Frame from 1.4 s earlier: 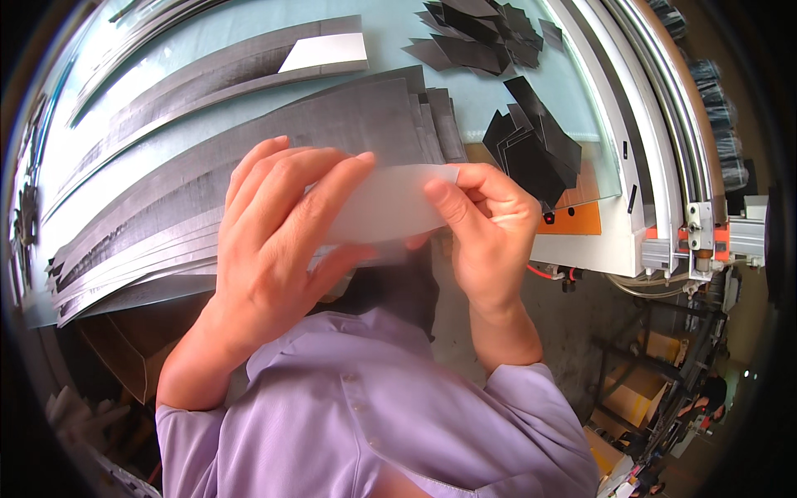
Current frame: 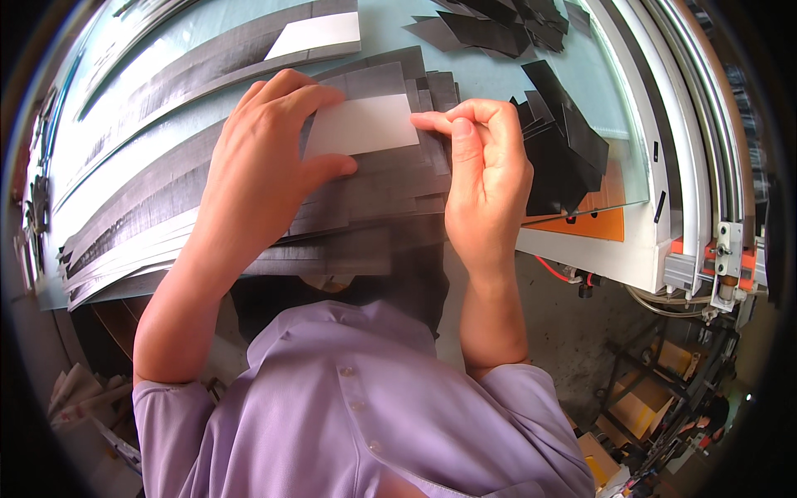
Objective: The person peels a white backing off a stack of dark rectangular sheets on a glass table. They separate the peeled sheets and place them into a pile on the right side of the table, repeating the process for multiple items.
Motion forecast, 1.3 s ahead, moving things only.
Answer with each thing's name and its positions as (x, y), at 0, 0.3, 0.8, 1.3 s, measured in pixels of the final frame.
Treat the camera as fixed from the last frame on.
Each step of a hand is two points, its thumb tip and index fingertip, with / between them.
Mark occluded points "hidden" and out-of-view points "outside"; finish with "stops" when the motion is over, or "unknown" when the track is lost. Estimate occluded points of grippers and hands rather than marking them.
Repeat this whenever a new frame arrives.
left hand: (330, 164)/(330, 102) (338, 160)/(333, 102) (236, 197)/(231, 159) (242, 200)/(231, 148)
right hand: (462, 116)/(452, 120) (449, 114)/(448, 123) (397, 143)/(406, 135) (407, 86)/(401, 58)

